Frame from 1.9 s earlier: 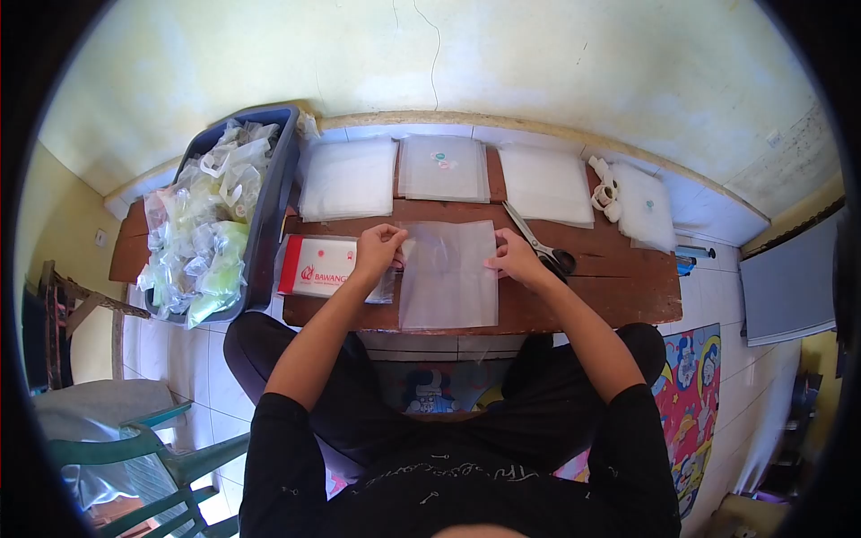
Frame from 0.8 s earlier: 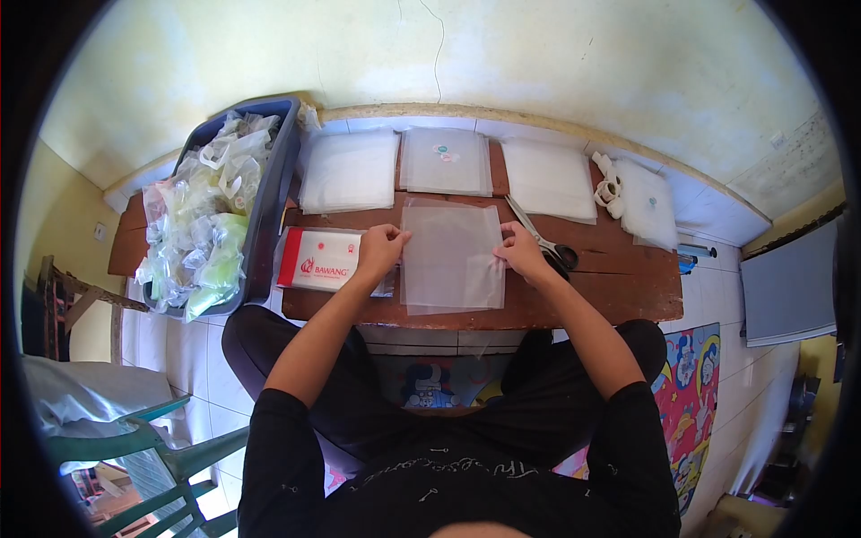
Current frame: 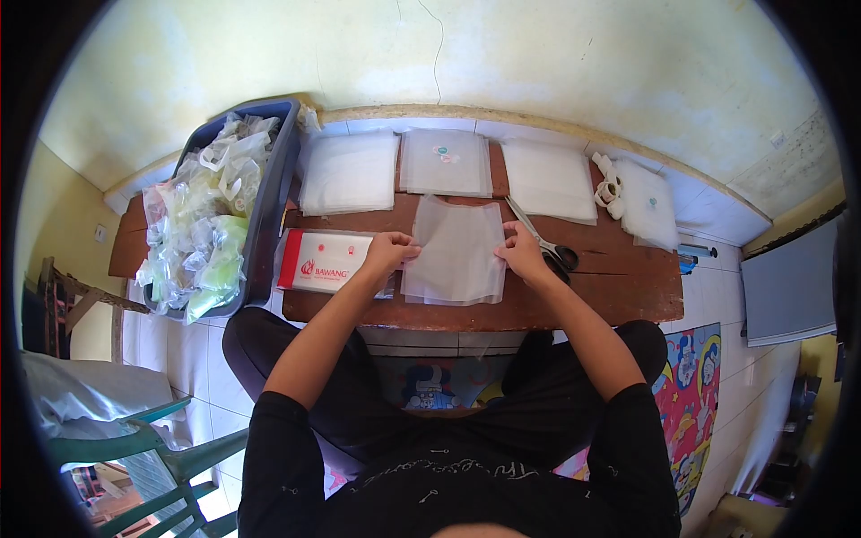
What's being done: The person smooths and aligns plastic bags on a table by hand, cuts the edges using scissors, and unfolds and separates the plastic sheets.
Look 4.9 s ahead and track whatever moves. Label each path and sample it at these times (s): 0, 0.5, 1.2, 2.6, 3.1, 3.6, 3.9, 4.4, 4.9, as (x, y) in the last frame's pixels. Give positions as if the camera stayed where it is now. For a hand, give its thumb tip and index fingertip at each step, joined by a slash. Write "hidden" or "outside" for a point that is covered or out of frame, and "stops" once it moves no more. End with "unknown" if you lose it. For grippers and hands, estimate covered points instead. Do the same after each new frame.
left hand: (419, 252)/(415, 242) (418, 246)/(410, 240) (414, 246)/(411, 244) (410, 279)/(406, 266) (412, 252)/(407, 253) (413, 246)/(404, 249) (415, 249)/(405, 247) (399, 243)/(394, 228) (385, 234)/(386, 224)
right hand: (495, 251)/(502, 229) (498, 249)/(506, 230) (486, 252)/(493, 224) (456, 279)/(456, 249) (456, 280)/(456, 249) (462, 276)/(463, 247) unknown

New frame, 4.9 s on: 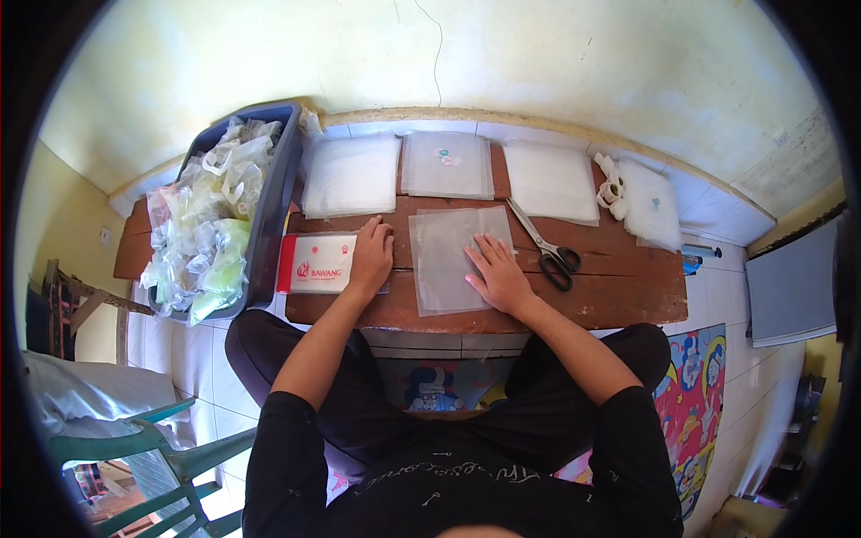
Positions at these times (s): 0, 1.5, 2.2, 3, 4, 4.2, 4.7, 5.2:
red and white Bawang plastic bag pack: (332, 264) (337, 241) stops
left hand: (387, 236)/(388, 227) (330, 214)/(325, 212) (420, 259)/(413, 228) (417, 263)/(413, 234) (414, 266)/(411, 232) (414, 269)/(412, 230) (413, 287)/(408, 232) (411, 304)/(408, 237)

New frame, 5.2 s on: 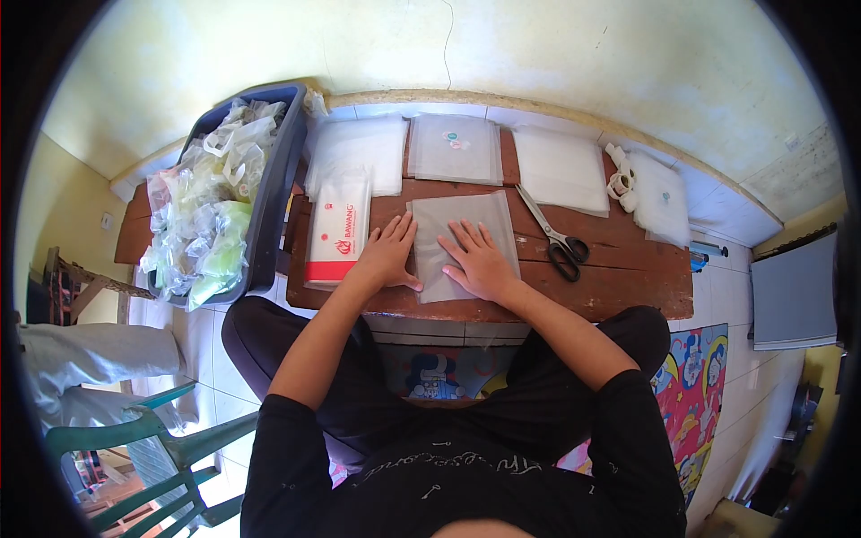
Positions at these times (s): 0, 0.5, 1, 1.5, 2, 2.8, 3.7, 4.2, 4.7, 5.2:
small stack of clear plastic bags: (464, 246) (463, 245) (462, 246) (463, 246) (462, 246) hidden hidden (470, 245) (469, 246) (476, 226)

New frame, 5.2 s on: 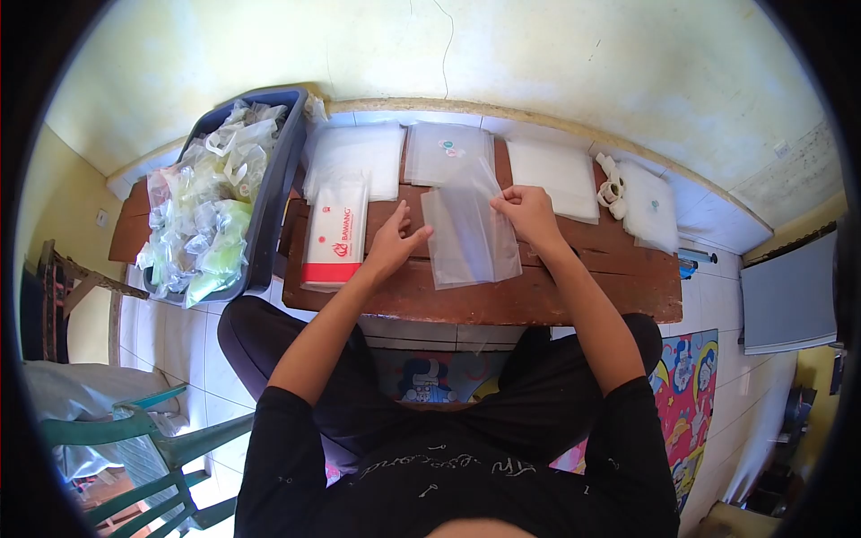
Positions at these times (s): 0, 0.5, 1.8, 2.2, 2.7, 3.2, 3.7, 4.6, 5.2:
small stack of clear plastic bags: (471, 230) (455, 206) (436, 221) (432, 220) (430, 223) stops
left hand: (430, 231)/(402, 204) (421, 217)/(446, 221) (395, 220)/(389, 226) (393, 222)/(388, 229) (391, 224)/(385, 229) (419, 222)/(403, 191) (415, 223)/(393, 198) (436, 241)/(425, 213) (429, 240)/(421, 217)
right hand: (494, 202)/(498, 205) (473, 182)/(470, 184) (466, 196)/(468, 198) (460, 193)/(472, 170) (432, 217)/(436, 192) (432, 216)/(436, 191) unknown

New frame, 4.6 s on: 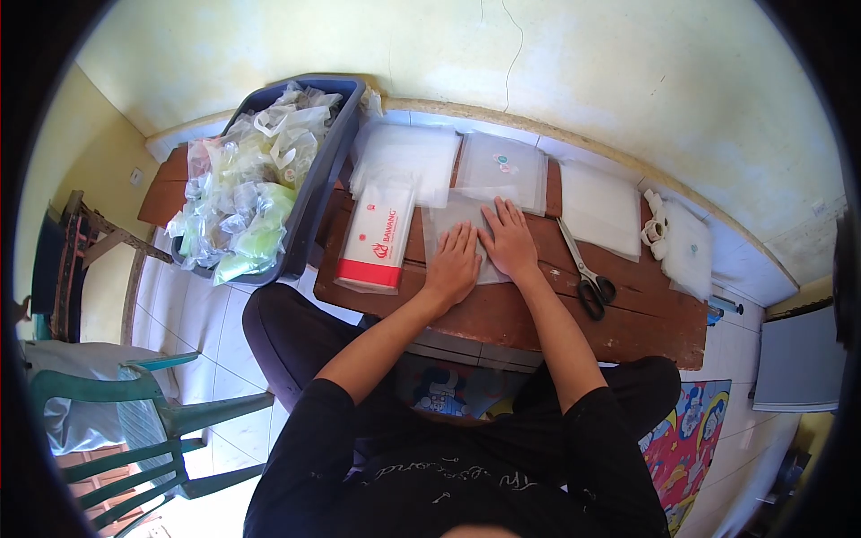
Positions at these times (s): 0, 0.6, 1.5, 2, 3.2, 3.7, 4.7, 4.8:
left hand: (479, 257)/(473, 227) (473, 255)/(468, 231) (458, 247)/(461, 232) (456, 249)/(459, 233) (458, 249)/(462, 235) (460, 247)/(463, 232) (470, 230)/(464, 205) (470, 230)/(464, 205)

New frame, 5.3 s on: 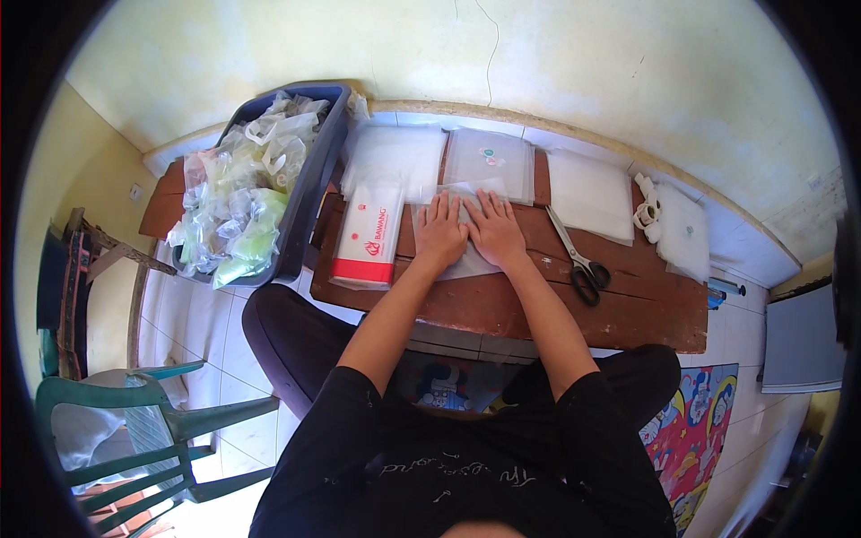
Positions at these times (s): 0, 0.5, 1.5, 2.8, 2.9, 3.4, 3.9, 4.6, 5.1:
black-handled scissors: (577, 257) (577, 257) (577, 257) (576, 259) (576, 258) (571, 261) (508, 231) (500, 242) (505, 243)
right hand: (469, 223)/(467, 198) (470, 222)/(472, 197) (474, 218)/(478, 192) (579, 273)/(581, 259) (577, 274)/(579, 261) (566, 270)/(576, 256) (504, 237)/(517, 230) (505, 256)/(508, 248) (513, 256)/(520, 249)

